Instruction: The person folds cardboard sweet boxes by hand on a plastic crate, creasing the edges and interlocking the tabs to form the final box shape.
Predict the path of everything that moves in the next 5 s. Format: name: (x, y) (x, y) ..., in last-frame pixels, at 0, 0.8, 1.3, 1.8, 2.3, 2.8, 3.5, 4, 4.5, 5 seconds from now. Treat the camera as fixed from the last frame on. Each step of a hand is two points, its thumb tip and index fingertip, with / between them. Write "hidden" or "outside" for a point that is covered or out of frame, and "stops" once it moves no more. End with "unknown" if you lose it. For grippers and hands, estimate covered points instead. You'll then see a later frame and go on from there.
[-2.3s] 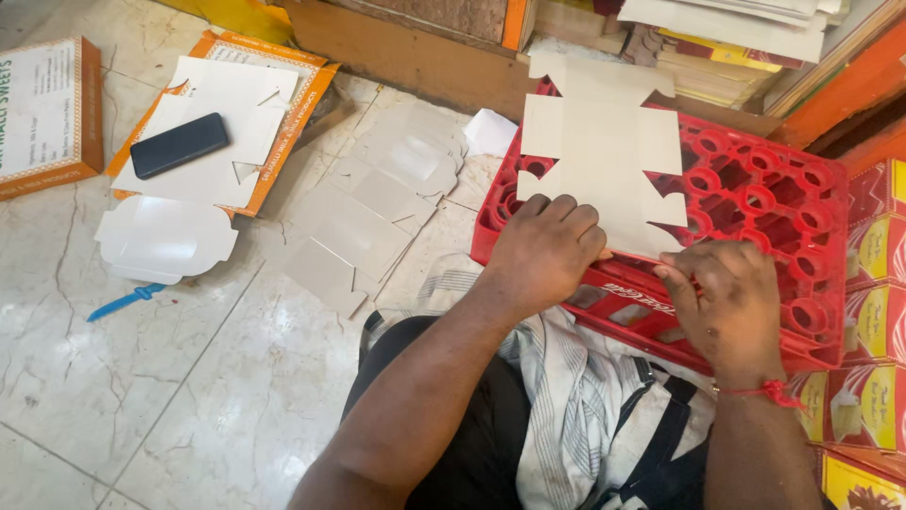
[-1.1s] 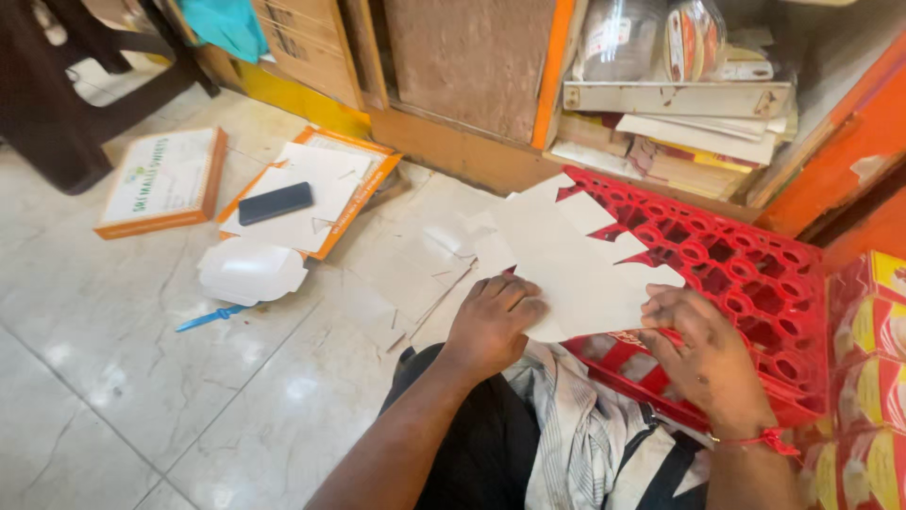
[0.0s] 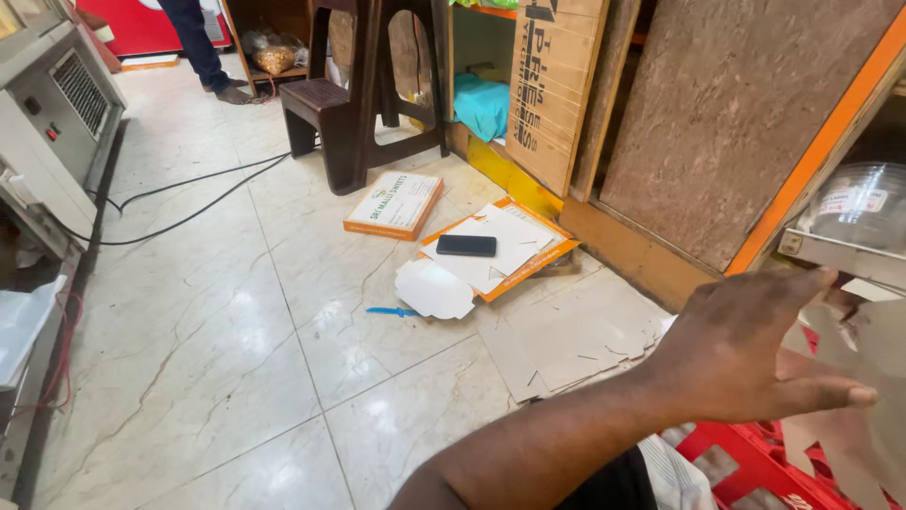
red and yellow cardboard sweet box with white inside: (856, 390) (683, 406) (783, 409) (820, 472) (851, 506) (837, 488) outside outside (872, 467) (849, 446)
left hand: (861, 401)/(816, 300) (862, 430)/(837, 414) (782, 334)/(765, 318) (849, 422)/(837, 436) (862, 446)/(893, 454) (832, 414)/(792, 414) (846, 475)/(819, 442) (814, 499)/(815, 460) (826, 473)/(835, 453) (822, 452)/(819, 456)
right hand: (842, 446)/(875, 414) (798, 402)/(811, 382) outside outside outside outside outside outside outside (876, 481)/outside

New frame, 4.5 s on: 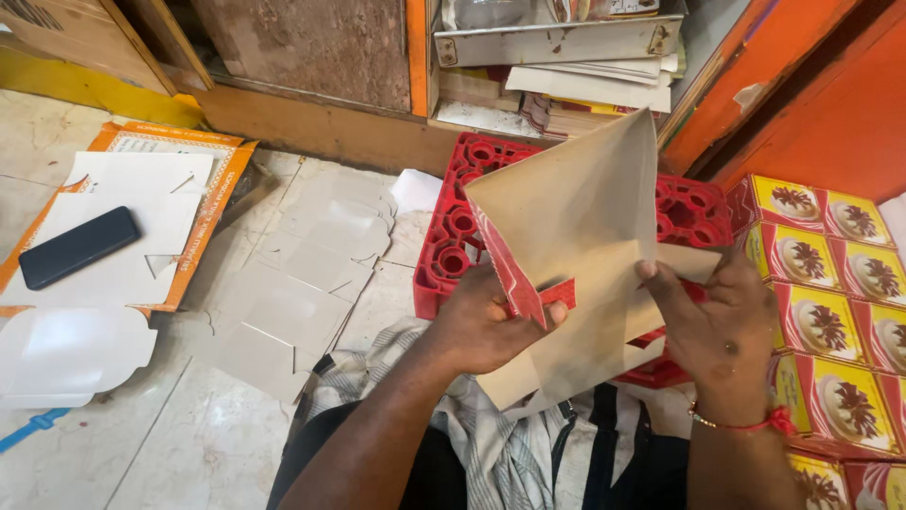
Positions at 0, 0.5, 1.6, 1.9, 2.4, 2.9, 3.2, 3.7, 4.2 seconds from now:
red and yellow cardboard sweet box with white inside: (587, 276) (569, 271) (535, 245) (538, 245) (556, 249) (571, 258) (567, 256) (565, 256) (571, 249)
left hand: (564, 311)/(562, 281) (554, 292)/(552, 289) (473, 226)/(504, 243) (533, 273)/(525, 299) (532, 301)/(528, 252) (542, 331)/(523, 306) (545, 337)/(528, 304) (556, 315)/(541, 299) (559, 344)/(550, 288)
right hand: (646, 266)/(659, 247) (595, 293)/(621, 280) (615, 281)/(647, 237) (571, 330)/(572, 268) (592, 339)/(592, 297) (612, 336)/(607, 309) (601, 350)/(608, 308) (605, 304)/(616, 276) (560, 346)/(573, 284)

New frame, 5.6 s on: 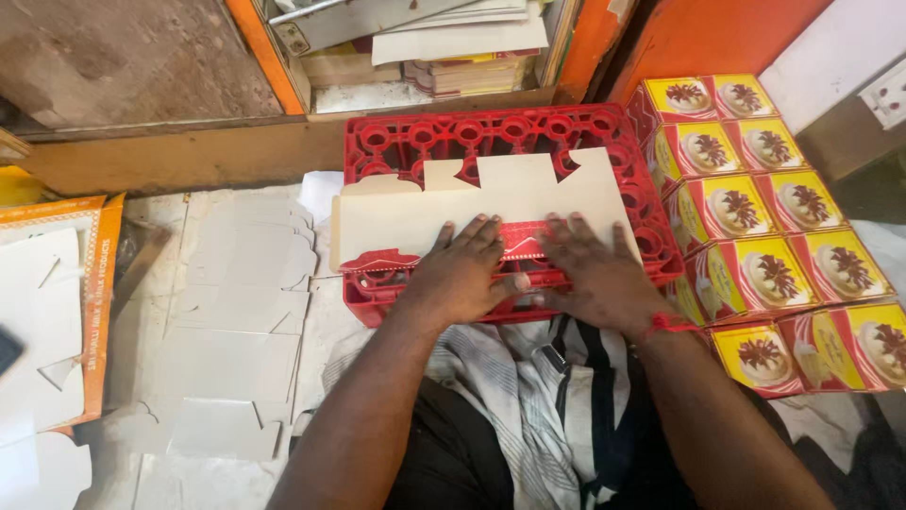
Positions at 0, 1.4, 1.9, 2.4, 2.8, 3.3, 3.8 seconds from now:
red and yellow cardboard sweet box with white inside: (484, 217) (443, 214) (441, 217) (477, 218) (525, 233) (527, 220) (527, 218)
left hand: (529, 282)/(499, 239) (531, 323)/(520, 247) (522, 316)/(505, 251) (548, 341)/(537, 273) (542, 314)/(515, 279) (550, 364)/(524, 300) (503, 305)/(501, 291)
right hand: (537, 304)/(540, 229) (531, 301)/(547, 250) (573, 301)/(578, 240) (612, 261)/(612, 238) (573, 287)/(576, 253) (582, 286)/(576, 262) (554, 294)/(545, 264)

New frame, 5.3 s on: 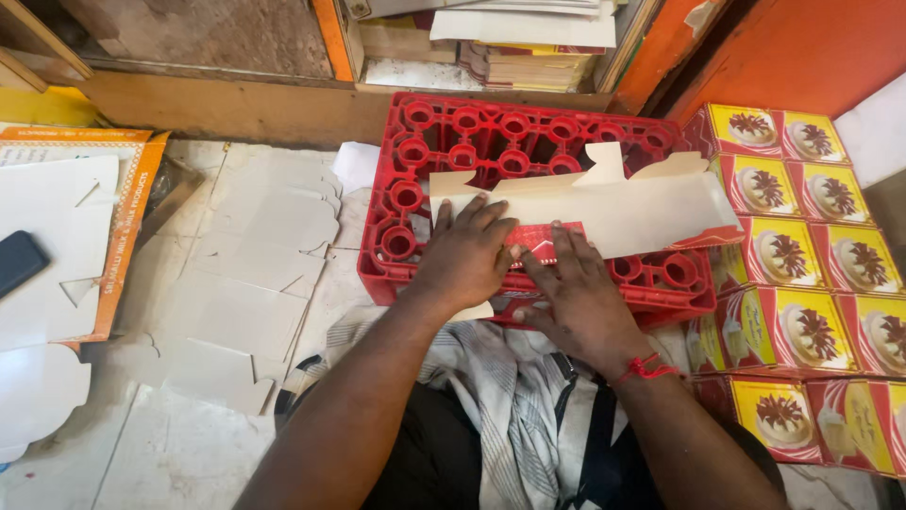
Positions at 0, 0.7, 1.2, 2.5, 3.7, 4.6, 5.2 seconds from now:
red and yellow cardboard sweet box with white inside: (583, 215) (588, 214) (609, 221) (602, 238) (607, 270) (579, 319) (611, 261)
left hand: (520, 252)/(514, 219) (495, 250)/(493, 227) (532, 293)/(510, 237) (558, 259)/(538, 242) (586, 250)/(606, 230) (607, 243)/(594, 228) (600, 272)/(590, 200)
right hand: (518, 316)/(521, 248) (525, 308)/(529, 249) (538, 299)/(540, 245) (731, 257)/(736, 252) (611, 242)/(664, 184) (634, 223)/(639, 218) (705, 183)/(746, 174)

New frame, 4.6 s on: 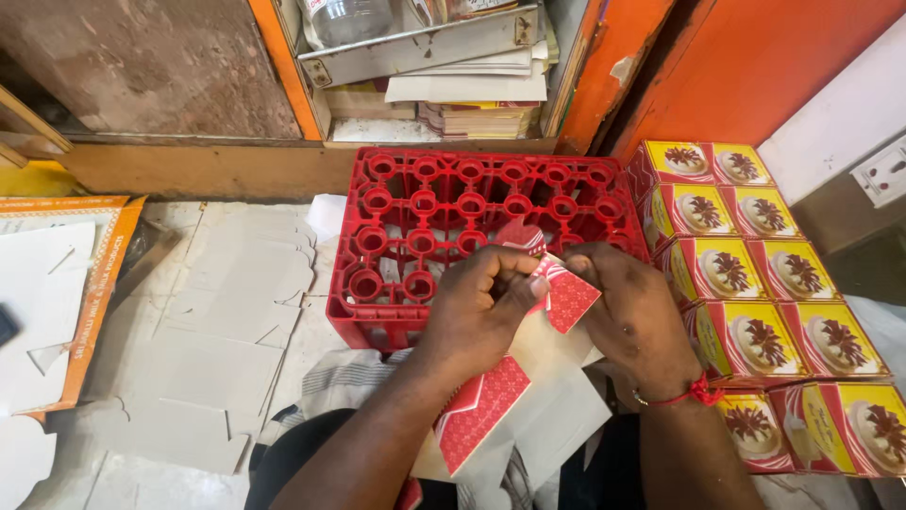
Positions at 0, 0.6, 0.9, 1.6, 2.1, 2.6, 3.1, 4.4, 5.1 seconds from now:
red and yellow cardboard sweet box with white inside: (531, 354) (554, 298) (520, 265) (574, 232) (547, 254) (514, 261) (500, 226) (503, 259) (489, 309)
left hand: (546, 282)/(536, 269) (545, 309)/(528, 245) (527, 302)/(528, 238) (489, 265)/(481, 219) (555, 315)/(547, 262) (488, 327)/(424, 185) (418, 218)/(395, 183) (526, 327)/(508, 308) (464, 255)/(426, 209)
right hand: (569, 262)/(575, 258) (622, 224)/(656, 213) (567, 289)/(575, 227) (610, 259)/(617, 229) (548, 354)/(554, 321) (586, 286)/(580, 254) (561, 271)/(554, 238) (590, 246)/(608, 213) (551, 277)/(563, 254)

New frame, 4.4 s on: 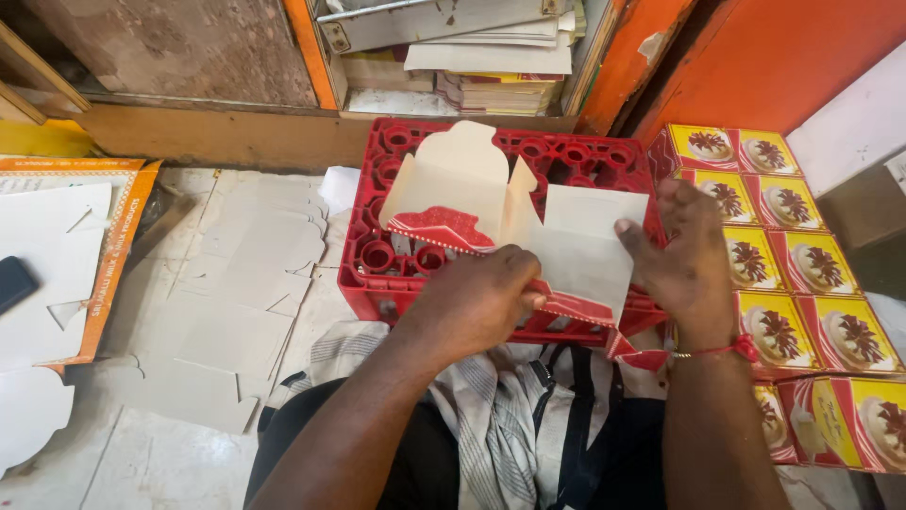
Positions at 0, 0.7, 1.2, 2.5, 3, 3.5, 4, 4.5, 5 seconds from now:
red and yellow cardboard sweet box with white inside: (524, 234) (506, 284) (515, 298) (491, 142) (632, 148) (620, 152) (599, 164) (581, 164) (565, 165)
left hand: (544, 303)/(527, 284) (483, 229)/(446, 180) (513, 240)/(511, 229) (531, 252)/(517, 207) (549, 294)/(525, 212) (520, 252)/(507, 228) (514, 250)/(512, 240) (511, 256)/(501, 243) (524, 272)/(503, 250)
right hand: (615, 224)/(636, 191) (572, 255)/(586, 232) (568, 257)/(558, 251) (578, 250)/(603, 202) (672, 206)/(658, 198) (595, 217)/(611, 191) (550, 240)/(596, 196) (539, 249)/(573, 215) (536, 245)/(567, 211)

